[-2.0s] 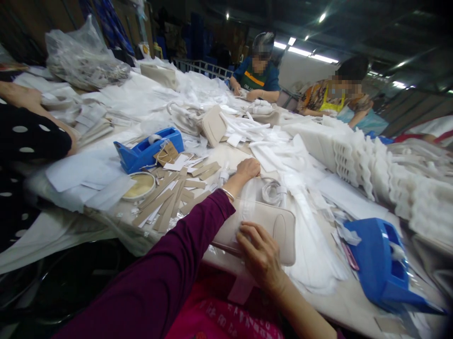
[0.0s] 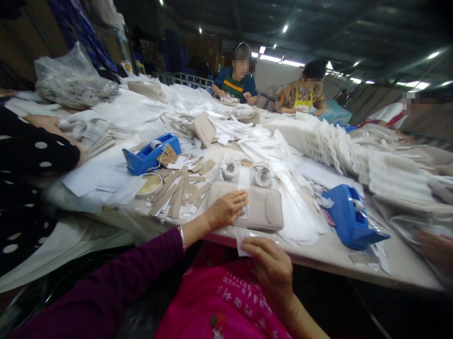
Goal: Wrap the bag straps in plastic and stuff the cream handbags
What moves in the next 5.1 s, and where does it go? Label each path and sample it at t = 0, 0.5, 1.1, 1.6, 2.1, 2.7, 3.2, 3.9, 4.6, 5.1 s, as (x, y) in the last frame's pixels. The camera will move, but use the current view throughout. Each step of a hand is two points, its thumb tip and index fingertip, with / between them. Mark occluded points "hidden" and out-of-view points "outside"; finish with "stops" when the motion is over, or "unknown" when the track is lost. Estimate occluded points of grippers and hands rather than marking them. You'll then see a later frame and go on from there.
translucent white wrapping strip: (243, 212) (240, 186) (242, 188) (251, 191) (255, 189) (256, 188) (253, 192) (244, 198) (246, 197) (247, 182)
piece of clear tape: hidden hidden hidden hidden hidden (390, 241) (315, 214) (237, 186) (236, 184) (244, 193)
left hand: (244, 212)/(251, 203) (233, 202)/(241, 198) (241, 207)/(245, 200) (243, 205)/(252, 199) (244, 205)/(253, 198) (245, 204)/(256, 198) (244, 205)/(252, 200) stops
right hand: (254, 247)/(241, 248) (246, 188)/(244, 191) (245, 187)/(245, 189) (273, 182)/(269, 183) (390, 215)/(380, 214) (398, 242)/(391, 239) unknown

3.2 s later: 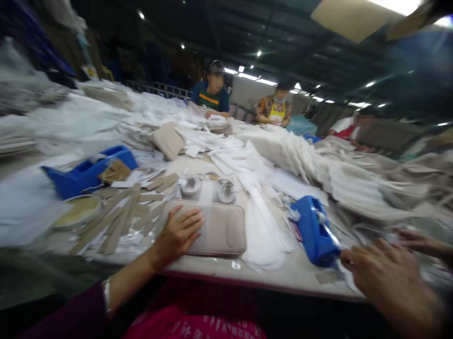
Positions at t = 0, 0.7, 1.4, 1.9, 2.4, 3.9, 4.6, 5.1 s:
translucent white wrapping strip: (205, 217) (193, 225) (195, 223) (198, 205) (199, 220) stops
piece of clear tape: (274, 236) (193, 208) (192, 205) (198, 217) hidden hidden hidden hidden
piece of clear tape: hidden hidden hidden hidden hidden (309, 240) (195, 212) (193, 213)

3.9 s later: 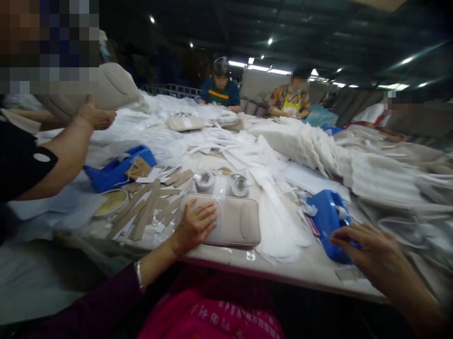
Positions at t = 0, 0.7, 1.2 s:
piece of clear tape: (328, 234) (210, 206) (208, 206)
right hand: (331, 239)/(333, 242) (213, 201)/(216, 204) (214, 200)/(215, 202)

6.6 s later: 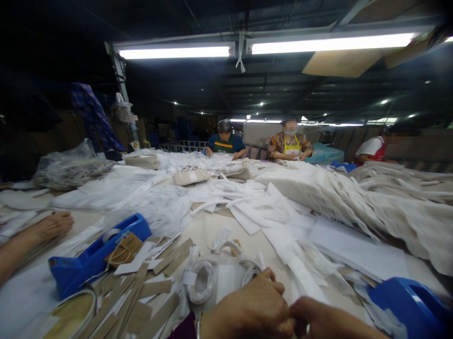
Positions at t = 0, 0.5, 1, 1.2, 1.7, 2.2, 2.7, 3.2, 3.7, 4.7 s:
cream handbag: (225, 325) outside outside outside outside outside outside outside outside outside
white foam sheet: (273, 250) (244, 214) (322, 267) outside outside outside outside outside outside hidden
right hand: (296, 334)/(291, 328) (244, 213)/(247, 202) (299, 245)/(297, 240) (350, 307)/(338, 277) outside/(312, 295) (312, 334)/(293, 308) outside/(303, 322) outside outside unknown

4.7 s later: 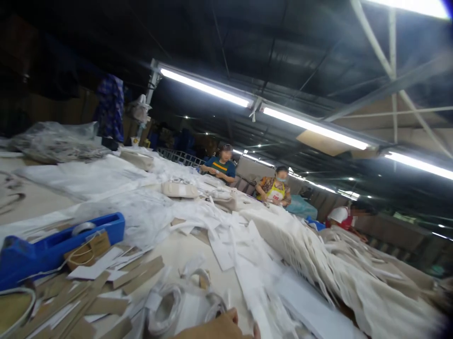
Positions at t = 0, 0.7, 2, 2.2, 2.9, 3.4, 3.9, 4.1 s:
cream handbag: (191, 331) (191, 331) (191, 331) (191, 331) outside outside outside outside
left hand: outside (208, 305)/(222, 292) outside outside outside outside outside outside

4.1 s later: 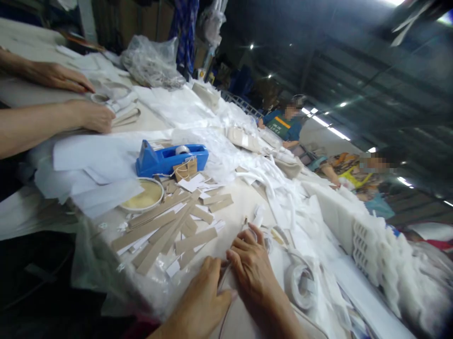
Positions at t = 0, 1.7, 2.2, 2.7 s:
cream handbag: (248, 315) (272, 318) hidden hidden
white foam sheet: (283, 212) (283, 212) (288, 218) (289, 222)
left hand: (228, 296)/(228, 274) (243, 267)/(243, 242) (284, 219)/(291, 223) (297, 217)/(301, 223)
right hand: (232, 251)/(232, 268) (225, 260)/(228, 258) unknown

